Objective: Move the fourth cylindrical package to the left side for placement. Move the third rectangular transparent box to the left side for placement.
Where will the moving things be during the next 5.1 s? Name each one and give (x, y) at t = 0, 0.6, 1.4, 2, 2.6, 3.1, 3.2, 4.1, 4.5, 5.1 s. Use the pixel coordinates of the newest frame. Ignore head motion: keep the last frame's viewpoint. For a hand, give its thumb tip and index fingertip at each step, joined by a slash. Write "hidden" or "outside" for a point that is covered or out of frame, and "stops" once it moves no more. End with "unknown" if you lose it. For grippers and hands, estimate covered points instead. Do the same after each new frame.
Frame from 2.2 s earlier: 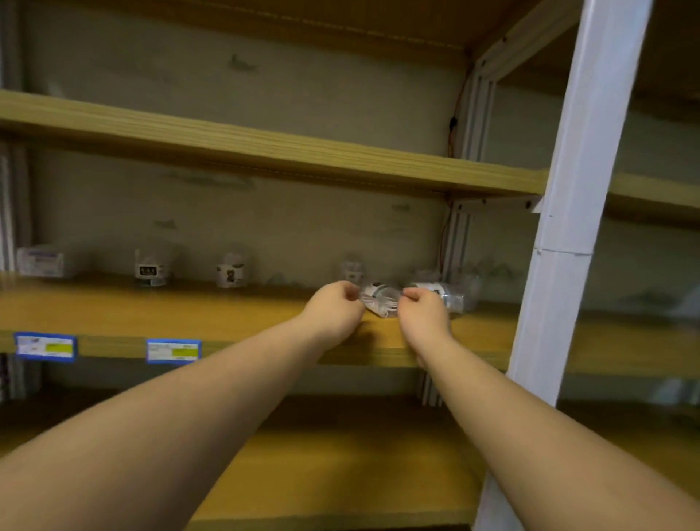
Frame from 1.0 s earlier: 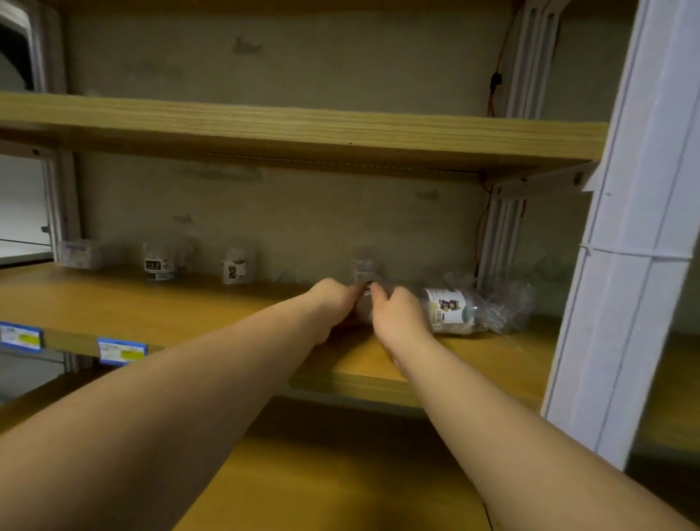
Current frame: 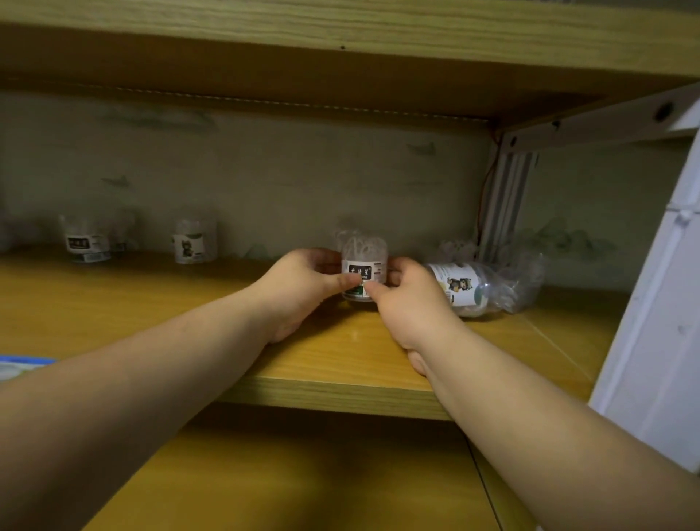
clear cylindrical package with black and white label: (364, 269) (370, 289) (332, 310) outside outside (0, 237) (25, 247) (55, 251) stops
left hand: (357, 281)/(353, 264) (368, 295)/(353, 273) (329, 326)/(311, 321) outside outside outside/(3, 236) (3, 255)/(27, 242) (12, 240)/(26, 240) outside outside
right hand: (364, 279)/(371, 262) (377, 314)/(386, 286) (341, 333)/(354, 290) outside outside outside/(31, 233) (1, 266)/(49, 243) (38, 268)/(95, 248) (9, 277)/(57, 257) (55, 273)/(99, 250)

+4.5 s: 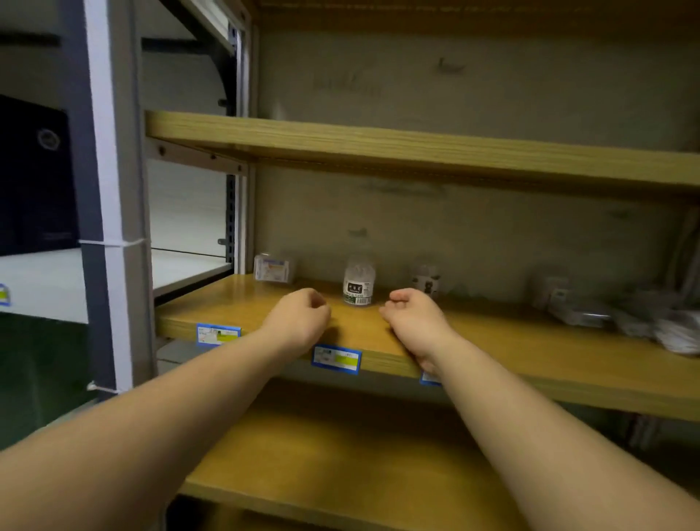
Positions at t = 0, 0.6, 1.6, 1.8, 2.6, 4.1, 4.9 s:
clear rectangular box with blue and white label: (582, 314) (582, 314) (582, 314) (582, 314) (570, 313) (649, 348) (387, 314)
left hand: (329, 302)/(328, 298) (364, 295)/(368, 289) (624, 345)/(606, 334) (631, 349)/(613, 338) (555, 297)/(552, 300) (642, 347)/(613, 324) (347, 321)/(360, 319)
right hand: (382, 306)/(390, 292) (439, 306)/(445, 290) (669, 344)/(646, 323) (674, 351)/(646, 322) (596, 308)/(590, 310) (674, 350)/(674, 348) (406, 317)/(415, 315)

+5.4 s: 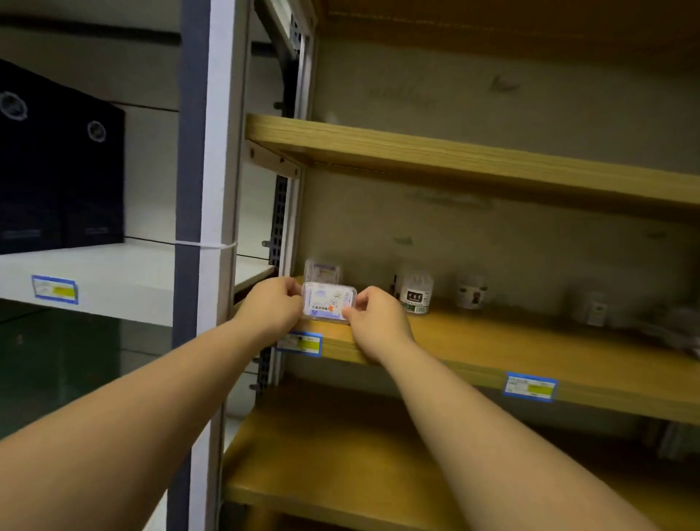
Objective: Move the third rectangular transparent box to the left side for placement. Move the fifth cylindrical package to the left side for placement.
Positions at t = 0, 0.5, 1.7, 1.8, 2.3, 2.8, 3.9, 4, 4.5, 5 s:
clear rectangular box with blue and white label: (328, 301) (328, 298) (321, 277) stops
clear cylindrical package with yellow and white label: (592, 309) (592, 309) (592, 309) (592, 309) (592, 309) (592, 309) (592, 309) (592, 309) (592, 309) (573, 297)
left hand: (300, 298)/(308, 301) (304, 283)/(312, 287) (308, 275)/(295, 275) (309, 279)/(300, 286) (420, 329)/(405, 292) (431, 335)/(414, 307) (690, 356)/(672, 343) (695, 358)/(676, 343) (635, 319)/(605, 309) (581, 299)/(561, 293)
right hand: (345, 306)/(352, 305) (349, 304)/(348, 299) (339, 287)/(354, 278) (343, 293)/(357, 282) (482, 317)/(477, 303) (502, 334)/(500, 318) outside/(683, 338) outside/(681, 341) (623, 320)/(607, 315) (598, 299)/(598, 298)

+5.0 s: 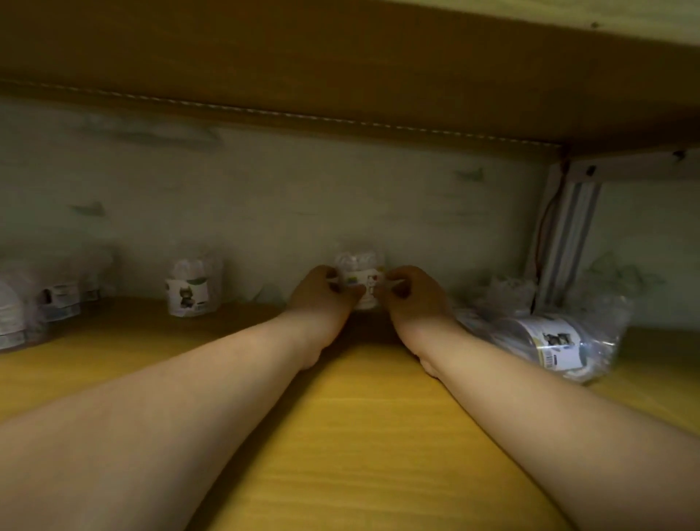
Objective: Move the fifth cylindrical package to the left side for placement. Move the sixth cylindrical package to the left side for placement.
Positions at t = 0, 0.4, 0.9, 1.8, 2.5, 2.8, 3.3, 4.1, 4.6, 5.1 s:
clear cylindrical package with yellow and white label: (360, 278) (369, 269) (397, 353) (343, 391) (97, 352) (87, 361) (133, 301) (166, 307) (159, 299) (159, 299)
left hand: (360, 282)/(345, 274) (371, 283)/(362, 278) (412, 396)/(376, 357) (332, 462)/(308, 398) (26, 416)/(70, 328) (5, 430)/(53, 331) (102, 326)/(117, 295) (124, 307)/(123, 274) (385, 341)/(379, 313) (546, 323)/(491, 283)
right hand: (382, 281)/(385, 279) (371, 290)/(377, 279) (416, 400)/(407, 366) (344, 477)/(348, 411) (65, 416)/(117, 348) (47, 427)/(115, 347) (73, 327)/(150, 288) (157, 322)/(219, 277) (416, 354)/(413, 328) (578, 381)/(583, 339)

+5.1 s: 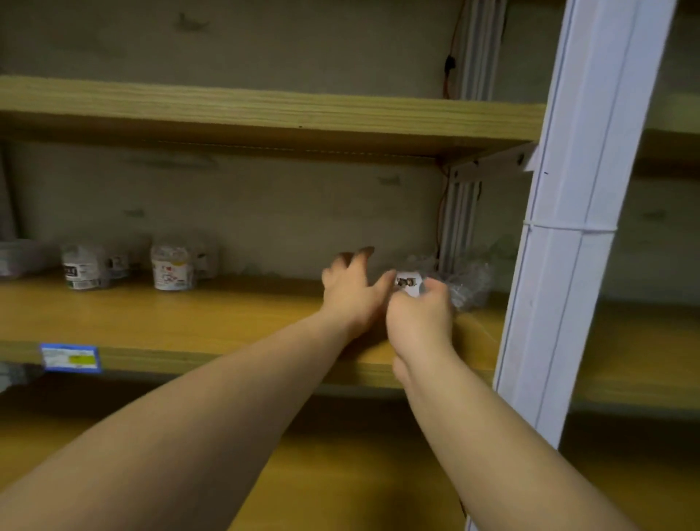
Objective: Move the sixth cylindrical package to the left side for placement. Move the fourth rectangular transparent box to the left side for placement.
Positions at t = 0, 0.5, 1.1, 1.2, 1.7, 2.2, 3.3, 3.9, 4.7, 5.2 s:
clear cylindrical package with cartoon label: (410, 286) (405, 277) (227, 265) (179, 263) (166, 279) (131, 277) stops
clear rectangular box with blue and white label: hidden hidden (384, 291) (384, 291) (384, 291) (384, 291) (384, 291) (359, 270) (365, 270) (345, 296)
left hand: (389, 270)/(370, 250) (408, 292)/(388, 276) (203, 297)/(206, 279) (148, 293)/(156, 276) (126, 302)/(134, 280) (89, 276)/(93, 237) (348, 311)/(352, 295) (341, 270)/(338, 274) (342, 266)/(343, 275) (325, 295)/(318, 279)
right hand: (398, 301)/(416, 281) (414, 289)/(417, 283) (207, 290)/(234, 266) (156, 289)/(183, 268) (131, 304)/(162, 279) (172, 279)/(192, 266) (387, 305)/(393, 301) (348, 288)/(370, 286) (379, 265)/(380, 249) (369, 286)/(371, 276)

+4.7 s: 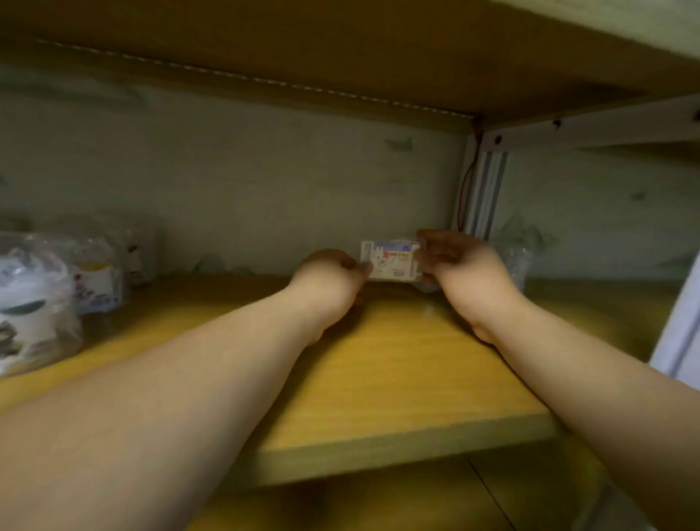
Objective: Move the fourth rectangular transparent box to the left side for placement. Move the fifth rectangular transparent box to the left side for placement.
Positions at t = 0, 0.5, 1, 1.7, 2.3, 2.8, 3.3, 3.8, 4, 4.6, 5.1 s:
clear rectangular box with blue and white label: (390, 261) (407, 304) (406, 328) outside outside outside outside hidden hidden hidden hidden
clear rectangular box: (370, 268) (370, 268) (370, 268) (370, 268) (370, 268) (370, 268) (370, 268) (370, 268) (370, 268) (370, 268) (356, 263)
left hand: (369, 257)/(367, 269) (397, 310)/(369, 282) (385, 334)/(365, 307) outside outside outside outside (339, 306)/(353, 310) (326, 313)/(346, 308) (346, 287)/(337, 262) (335, 269)/(339, 264)
right hand: (416, 253)/(416, 232) (456, 292)/(453, 276) (453, 310)/(457, 302) outside outside outside (52, 289)/(57, 252) (440, 321)/(420, 292) (441, 333)/(419, 289) (386, 282)/(381, 284) (382, 269)/(379, 271)

